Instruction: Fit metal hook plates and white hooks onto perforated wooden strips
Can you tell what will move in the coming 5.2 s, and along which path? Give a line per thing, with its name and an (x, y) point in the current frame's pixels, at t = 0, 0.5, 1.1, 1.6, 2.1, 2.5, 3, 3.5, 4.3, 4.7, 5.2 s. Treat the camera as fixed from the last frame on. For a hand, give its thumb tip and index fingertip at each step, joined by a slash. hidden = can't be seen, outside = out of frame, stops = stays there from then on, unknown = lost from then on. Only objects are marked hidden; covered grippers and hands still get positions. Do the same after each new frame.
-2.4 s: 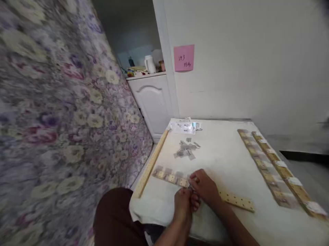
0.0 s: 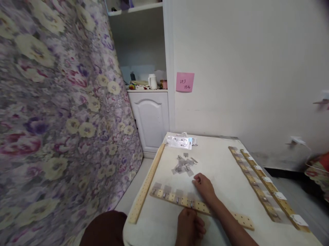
clear plate with metal hook: (190, 173) (189, 171) (193, 177) (209, 202) (214, 210) (212, 209) (208, 205) stops
right hand: (195, 181)/(195, 180) (191, 175)/(192, 172) (200, 179)/(198, 178) (216, 198)/(212, 196) (216, 204)/(211, 203) (214, 198)/(206, 197) (210, 196)/(203, 194) (209, 197)/(203, 194) (210, 204)/(203, 195) stops

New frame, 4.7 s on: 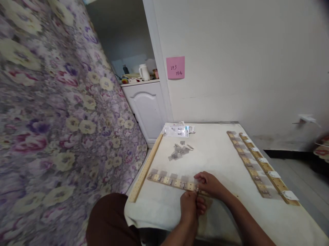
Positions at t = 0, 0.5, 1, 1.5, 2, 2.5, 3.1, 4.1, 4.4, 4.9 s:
perforated wooden strip: (190, 187) (190, 187) (190, 187) (190, 187) (191, 187) (195, 182) (191, 179) stops
clear plate with metal hook: hidden hidden hidden hidden hidden hidden hidden (177, 153) (186, 158) (201, 170)
left hand: (198, 187)/(199, 194) (198, 188)/(199, 194) (197, 191)/(198, 197) (198, 195)/(198, 199) (197, 195)/(198, 198) (198, 196)/(197, 199) (196, 196)/(196, 198) (174, 155)/(176, 157) (185, 162)/(185, 165) (203, 176)/(201, 178)
right hand: (200, 186)/(195, 179) (200, 187)/(195, 179) (199, 188)/(195, 179) (205, 182)/(202, 177) (210, 196)/(206, 190) (211, 191)/(210, 186) (206, 192)/(205, 183) (229, 159)/(226, 159) (217, 166)/(214, 166) (208, 176)/(207, 174)

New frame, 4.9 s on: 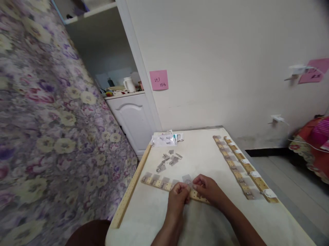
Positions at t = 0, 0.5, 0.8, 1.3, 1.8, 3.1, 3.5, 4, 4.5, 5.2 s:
clear plate with metal hook: (188, 181) (186, 184) (186, 184) (196, 191) (200, 190) stops
left hand: (190, 188)/(188, 190) (187, 188)/(185, 191) (188, 189)/(186, 192) (198, 201)/(196, 202) (202, 207)/(201, 210) (201, 198)/(201, 204) (201, 202)/(202, 204) (200, 200)/(202, 204) (201, 202)/(202, 204) (191, 197)/(191, 203)
right hand: (195, 187)/(194, 185) (196, 187)/(194, 187) (195, 186)/(193, 187) (196, 187)/(198, 188) (203, 186)/(200, 184) (204, 189)/(202, 188) (204, 189)/(202, 188) (201, 193)/(201, 187) (201, 194)/(201, 187) (205, 183)/(205, 182)

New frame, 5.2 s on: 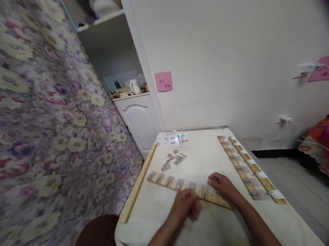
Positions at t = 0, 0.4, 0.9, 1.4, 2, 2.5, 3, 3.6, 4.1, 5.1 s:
clear plate with metal hook: (165, 167) (166, 165) (166, 165) (169, 163) (206, 184) (219, 196) stops
left hand: (195, 195)/(196, 200) (164, 165)/(164, 167) (165, 167)/(162, 167) (162, 166)/(165, 167) (200, 192)/(202, 196) (217, 209)/(218, 210) (219, 204)/(224, 207) stops
right hand: (209, 182)/(209, 181) (209, 175)/(208, 175) (210, 174)/(209, 174) (209, 174)/(209, 174) (208, 179)/(209, 180) (220, 188)/(221, 191) (220, 189)/(222, 192) (222, 189)/(221, 190) (221, 193)/(222, 191) (221, 193)/(221, 191)

